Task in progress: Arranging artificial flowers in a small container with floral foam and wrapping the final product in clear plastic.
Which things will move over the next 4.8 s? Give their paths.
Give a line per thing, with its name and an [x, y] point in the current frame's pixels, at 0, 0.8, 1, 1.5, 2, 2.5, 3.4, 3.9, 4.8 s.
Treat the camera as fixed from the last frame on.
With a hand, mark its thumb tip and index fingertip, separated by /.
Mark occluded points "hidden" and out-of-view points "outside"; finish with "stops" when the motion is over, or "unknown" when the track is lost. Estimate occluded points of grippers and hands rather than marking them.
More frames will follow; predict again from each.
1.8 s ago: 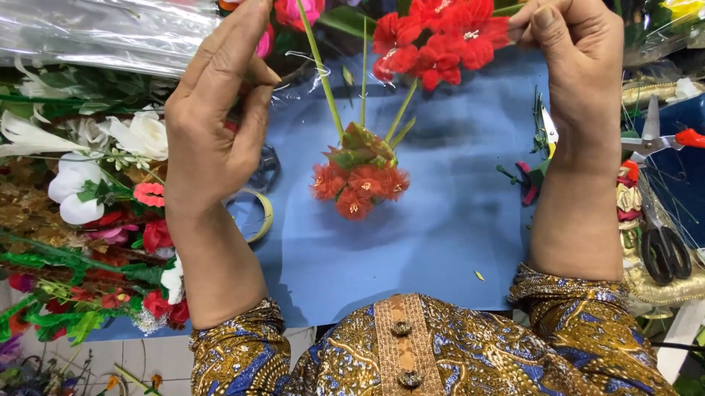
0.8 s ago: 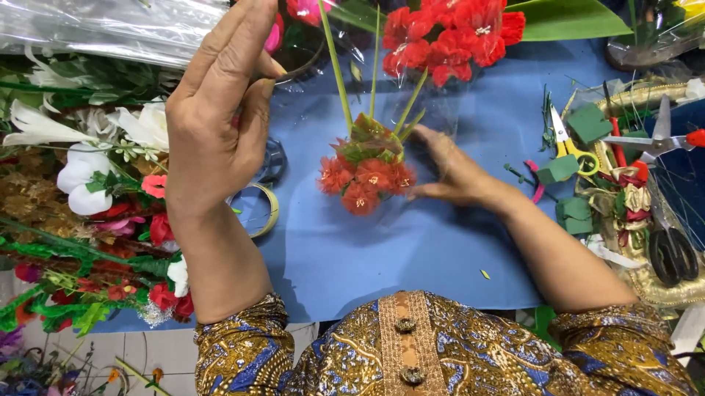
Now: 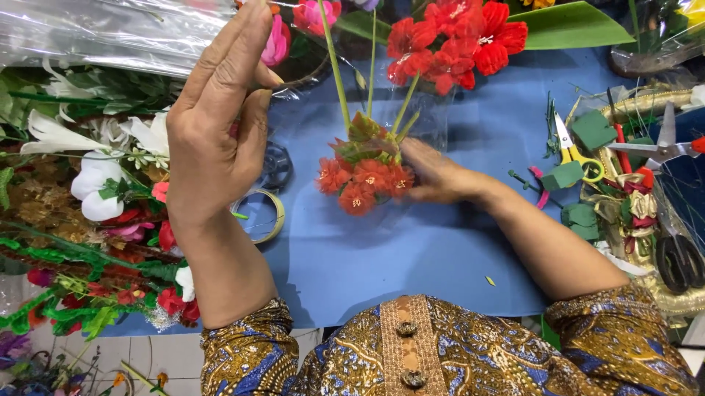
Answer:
clear plastic wrapping bag: [352, 93] [342, 102] [341, 100] [349, 98] [353, 95] [351, 90] [351, 110] [450, 157] [517, 285]
small orange-red flower arrangement in clear container: [363, 167] [354, 163] [353, 162] [353, 159] [352, 155] [352, 146] [342, 143] [352, 143] [358, 152]
left hand: [262, 85]/[259, 37] [253, 83]/[249, 33] [250, 81]/[242, 30] [256, 82]/[252, 33] [253, 81]/[249, 31] [231, 71]/[226, 11] [243, 86]/[239, 38] [337, 189]/[364, 146] [488, 349]/[544, 311]
right hand: [393, 200]/[379, 147] [389, 182]/[377, 128] [386, 193]/[376, 120] [378, 195]/[371, 114] [376, 193]/[369, 109] [413, 131]/[398, 111] [361, 162]/[353, 114] [368, 151]/[362, 136] [370, 165]/[377, 141]

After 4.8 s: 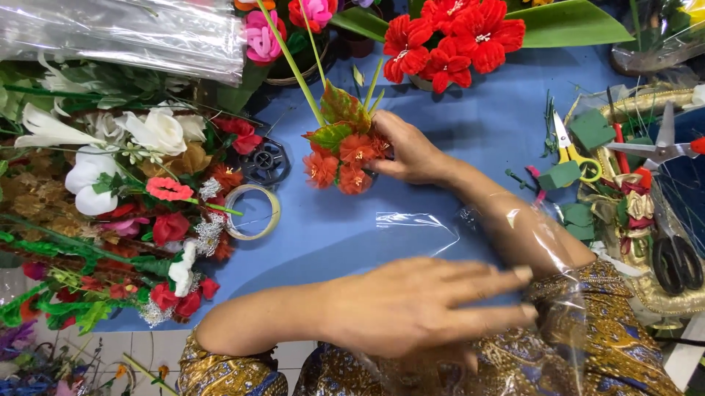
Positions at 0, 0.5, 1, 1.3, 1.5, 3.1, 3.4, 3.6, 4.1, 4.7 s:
clear plastic wrapping bag: [496, 280] [479, 271] [479, 271] [479, 271] [485, 274] hidden [443, 54] stops
left hand: [471, 345]/[526, 307] [316, 148]/[296, 108] [326, 151]/[325, 134] [328, 151]/[327, 134] [327, 158]/[325, 137] [328, 156]/[325, 138] [327, 157]/[325, 140] [326, 158]/[325, 140] [324, 153]/[325, 137] [320, 149]/[319, 123]
right hand: [362, 161]/[370, 137] [360, 169]/[352, 115] [416, 188]/[404, 154] [443, 304]/[378, 277] [431, 324]/[358, 298] unknown

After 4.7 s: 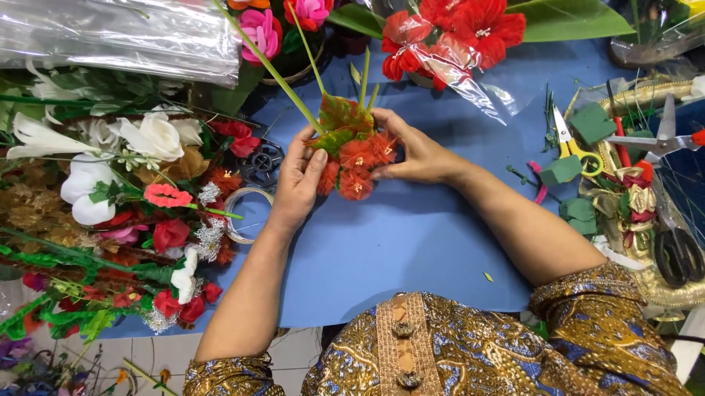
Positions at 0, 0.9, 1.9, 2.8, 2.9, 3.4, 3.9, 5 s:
left hand: [320, 151]/[319, 124] [298, 159]/[304, 130] [295, 159]/[291, 127] [593, 282]/[594, 256] [616, 292]/[605, 272] [591, 301]/[586, 287] [561, 338]/[557, 334] [532, 319]/[551, 302]
right hand: [371, 178]/[363, 113] [374, 163]/[381, 128] [372, 166]/[382, 130] [370, 170]/[381, 123] stops

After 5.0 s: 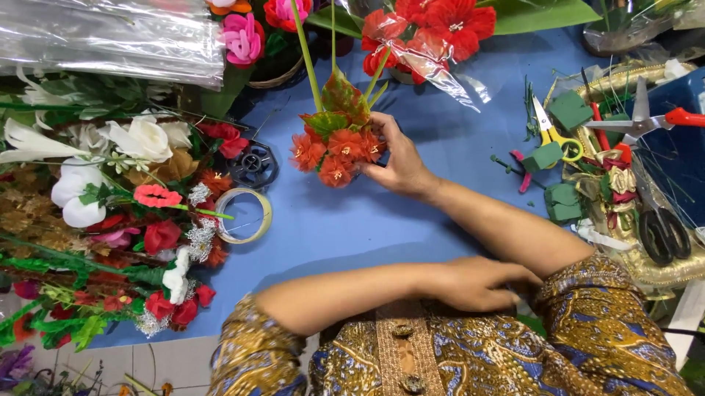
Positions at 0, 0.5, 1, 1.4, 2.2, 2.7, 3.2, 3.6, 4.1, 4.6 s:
small orange-red flower arrangement in clear container: [338, 137] [337, 134] [336, 135] [336, 136] [333, 143] [325, 144] [323, 148] [327, 152] stops
left hand: [520, 301]/[539, 284] [290, 144]/[264, 109] [323, 159]/[298, 129] [326, 149]/[321, 145] [327, 163]/[315, 136] [319, 159]/[309, 138] [316, 163]/[305, 138] [328, 173]/[307, 126] [327, 167]/[314, 127] [329, 176]/[314, 123]
right hand: [352, 164]/[361, 118] [351, 161]/[361, 115] [348, 161]/[360, 115] [345, 165]/[358, 118] [349, 161]/[363, 117] [348, 170]/[367, 108] [351, 179]/[363, 111] [353, 188]/[361, 126] [354, 201]/[354, 137] [354, 206]/[351, 141]

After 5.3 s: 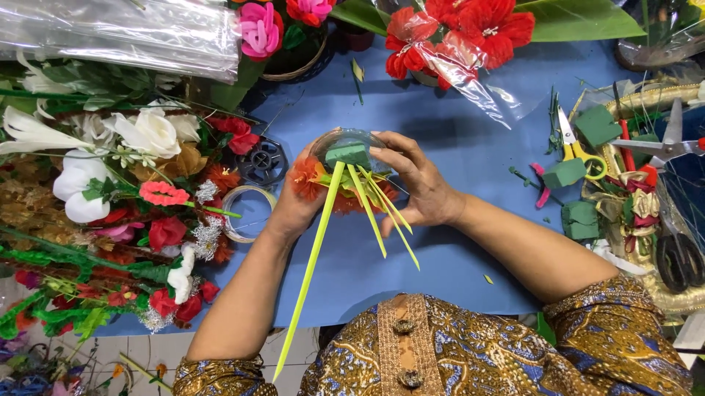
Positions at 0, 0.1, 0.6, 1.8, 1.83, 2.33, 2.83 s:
left hand: [339, 188]/[330, 129] [339, 190]/[332, 128] [339, 188]/[324, 127] [315, 174]/[311, 130] [317, 173]/[310, 127] [340, 189]/[326, 127] [335, 180]/[319, 126]
right hand: [379, 236]/[373, 147] [387, 240]/[373, 147] [403, 226]/[384, 138] [376, 164]/[373, 143] [376, 164]/[373, 143] [379, 166]/[374, 142] [388, 160]/[378, 145]

